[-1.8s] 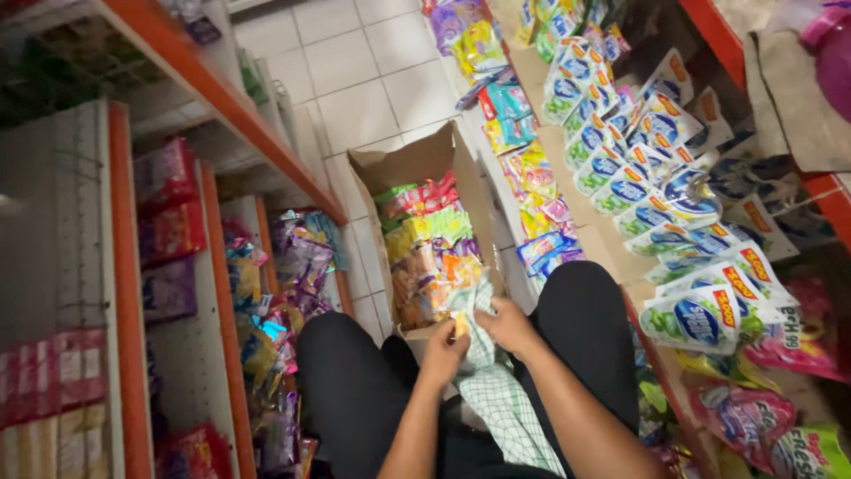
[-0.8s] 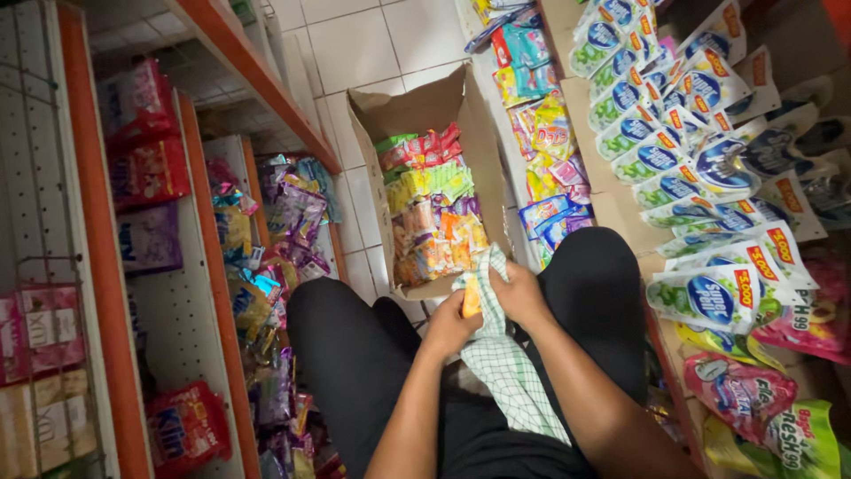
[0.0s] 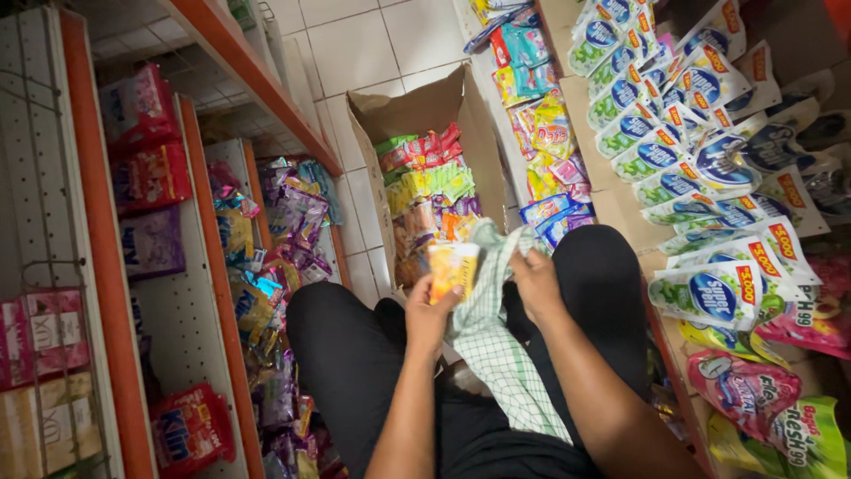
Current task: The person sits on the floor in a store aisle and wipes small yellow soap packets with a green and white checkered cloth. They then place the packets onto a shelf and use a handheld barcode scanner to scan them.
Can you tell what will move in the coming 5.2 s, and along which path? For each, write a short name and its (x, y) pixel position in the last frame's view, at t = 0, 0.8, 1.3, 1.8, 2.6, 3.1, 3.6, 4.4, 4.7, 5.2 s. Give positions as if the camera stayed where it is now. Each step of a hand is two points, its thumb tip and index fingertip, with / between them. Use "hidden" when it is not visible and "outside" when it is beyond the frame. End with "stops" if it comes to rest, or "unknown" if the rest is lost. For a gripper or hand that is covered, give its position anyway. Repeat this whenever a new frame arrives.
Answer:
yellow soap packet: (452, 271) (465, 296) (467, 298) (468, 301) (469, 292) (451, 283) (454, 284) (461, 297) stops
green and white checkered cloth: (495, 339) (501, 348) stops
left hand: (459, 288)/(450, 275) (473, 304)/(466, 283) (463, 296)/(470, 286) (449, 289)/(463, 284) (453, 288)/(459, 282) (448, 286)/(444, 273) (464, 290)/(462, 274) (477, 299)/(473, 287) (480, 301)/(480, 293) (475, 294)/(477, 288)
right hand: (510, 251)/(501, 253) (497, 270)/(489, 266) (500, 268)/(493, 265) (494, 271)/(489, 267) (501, 260)/(493, 266) (485, 272)/(481, 284) (477, 280)/(470, 274) (477, 283)/(473, 275) (482, 276)/(481, 276) (485, 269)/(483, 270)

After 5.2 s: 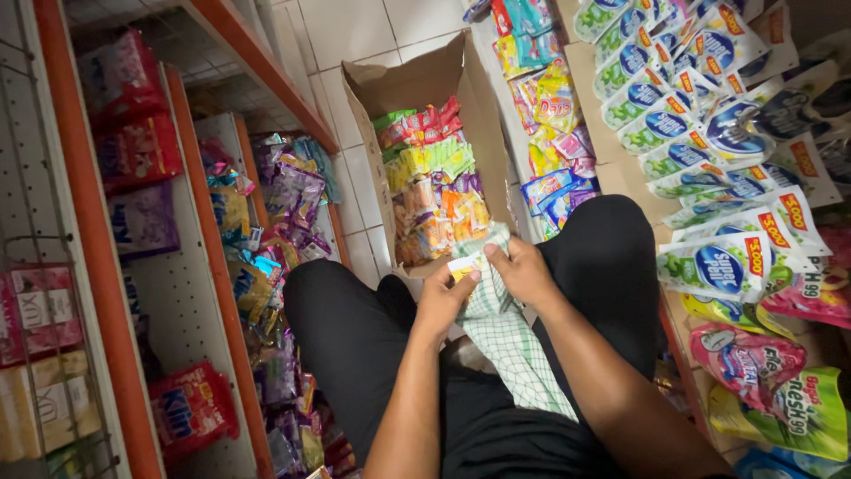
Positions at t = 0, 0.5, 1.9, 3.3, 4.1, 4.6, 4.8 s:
yellow soap packet: (465, 273) (471, 276) (465, 268) (465, 274) (448, 267) stops
left hand: (477, 275)/(479, 268) (487, 287)/(483, 270) (478, 275)/(473, 261) (468, 272)/(464, 262) (449, 262)/(448, 261) stops
right hand: (488, 249)/(486, 250) (487, 252)/(485, 252) (487, 253)/(482, 251) (512, 237)/(488, 249) (478, 274)/(481, 276) (484, 289)/(490, 287) (483, 285)/(490, 269)

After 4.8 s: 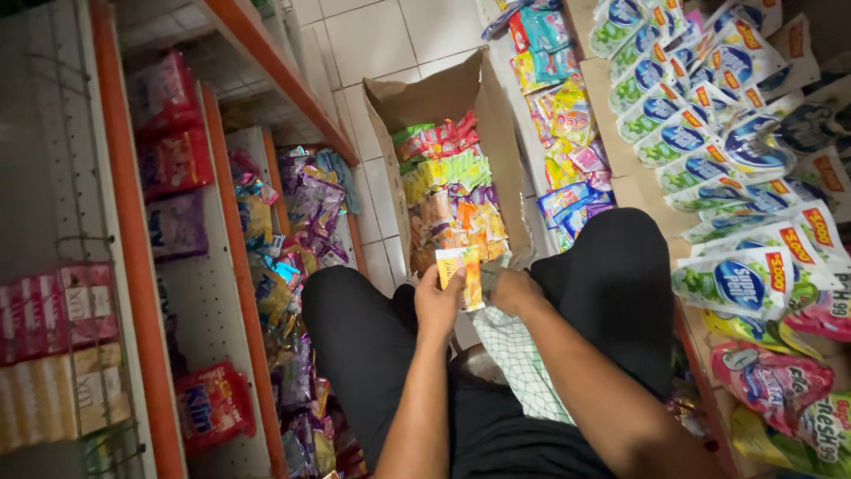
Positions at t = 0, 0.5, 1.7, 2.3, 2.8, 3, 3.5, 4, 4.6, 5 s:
yellow soap packet: (460, 275) (461, 278) (490, 296) (491, 294) (495, 299) (494, 299) (497, 301) stops
green and white checkered cloth: (513, 349) (509, 345) (531, 342) (530, 337) (529, 342) (531, 337) stops
left hand: (462, 271)/(460, 271) (461, 273)/(458, 270) (499, 291)/(498, 281) (504, 296)/(497, 281) (506, 305)/(503, 284) (506, 302)/(500, 289) (508, 308)/(503, 293) (513, 315)/(504, 298) (517, 312)/(514, 300) (514, 302)/(505, 294)
right hand: (492, 294)/(499, 278) (481, 299)/(486, 299) (496, 272)/(499, 265) (514, 246)/(504, 252) (504, 254)/(506, 254) (496, 264)/(493, 260) (494, 256)/(504, 269) (508, 246)/(512, 262) (508, 239)/(514, 264) (494, 258)/(500, 276)

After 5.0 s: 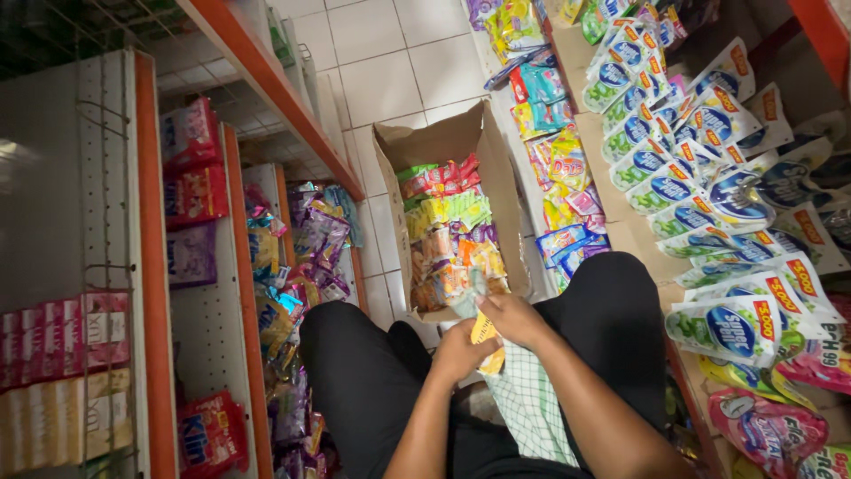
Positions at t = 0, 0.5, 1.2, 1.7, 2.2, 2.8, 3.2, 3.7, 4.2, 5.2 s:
right hand: (480, 298)/(487, 315) (501, 277)/(501, 292) (476, 299)/(487, 314) (487, 288)/(480, 311) (477, 297)/(489, 320) (481, 297)/(494, 321) (483, 292)/(482, 317) (484, 292)/(481, 319) (485, 291)/(481, 316) (482, 296)/(490, 321)

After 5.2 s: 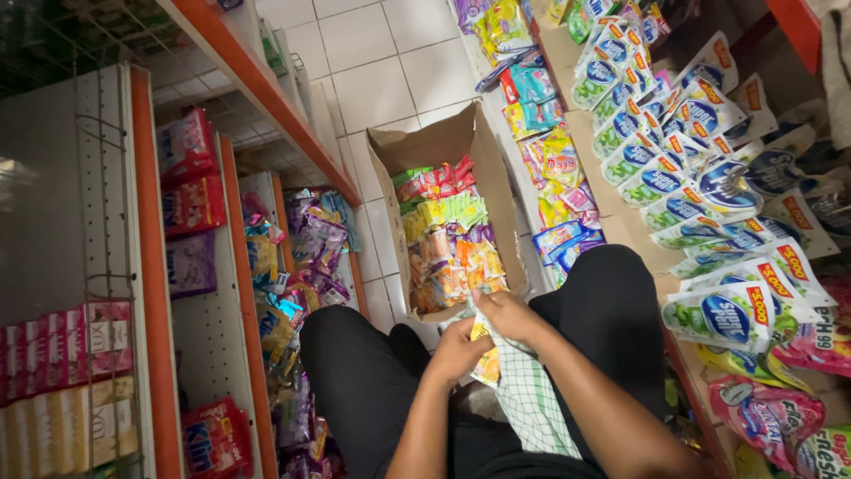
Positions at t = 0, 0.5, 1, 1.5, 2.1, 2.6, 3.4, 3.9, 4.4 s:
yellow soap packet: (485, 351) (481, 350) (484, 337) (485, 354) (486, 354) (482, 347) (484, 347) (476, 339) (476, 337)
left hand: (495, 340)/(501, 330) (480, 333)/(481, 322) (491, 335)/(494, 318) (494, 348)/(498, 338) (495, 348)/(495, 337) (493, 335)/(491, 329) (491, 333)/(495, 332) (480, 325)/(484, 325) (476, 317)/(482, 314)
right hand: (475, 293)/(484, 318) (472, 315)/(473, 311) (480, 288)/(473, 307) (470, 307)/(477, 318) (470, 306)/(480, 321) (474, 296)/(479, 307) (474, 293)/(475, 316) (472, 298)/(480, 314) (478, 286)/(470, 309)

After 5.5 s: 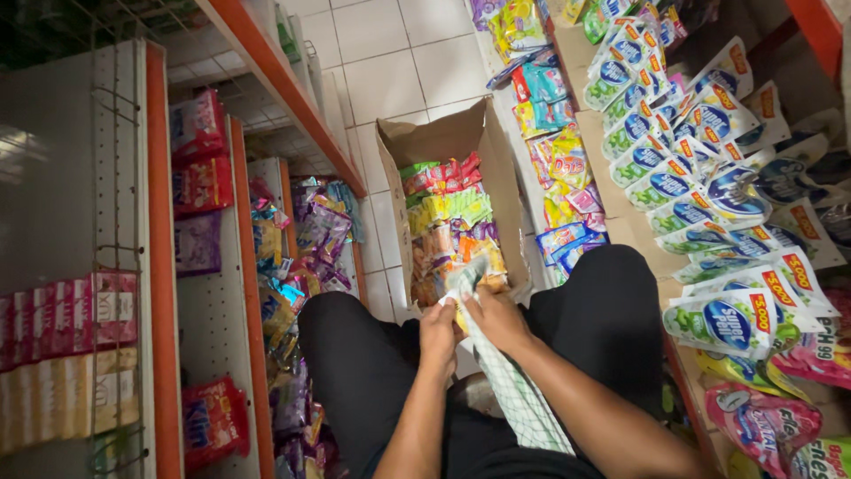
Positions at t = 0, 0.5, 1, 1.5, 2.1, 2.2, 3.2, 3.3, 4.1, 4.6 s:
yellow soap packet: (459, 318) (449, 308) (453, 306) (456, 306) (454, 312) (451, 316) (452, 320) (454, 322) (439, 313) (433, 305)
green and white checkered cloth: (508, 373) (502, 366) (500, 372) (501, 373) (501, 375) (492, 375) (491, 380) (492, 380) (496, 378) (497, 375)
left hand: (450, 302)/(462, 300) (437, 296)/(449, 285) (434, 292)/(447, 281) (435, 293)/(449, 285) (434, 294)/(447, 286) (431, 292)/(445, 283) (437, 296)/(455, 286) (433, 297)/(453, 286) (417, 294)/(433, 281) (402, 295)/(417, 275)
right hand: (466, 300)/(477, 296) (462, 299)/(474, 280) (468, 287)/(466, 288) (472, 282)/(476, 289) (480, 279)/(472, 293) (460, 295)/(457, 291) (459, 287)/(464, 288) (462, 284)/(462, 289) (445, 296)/(446, 290) (450, 295)/(450, 283)

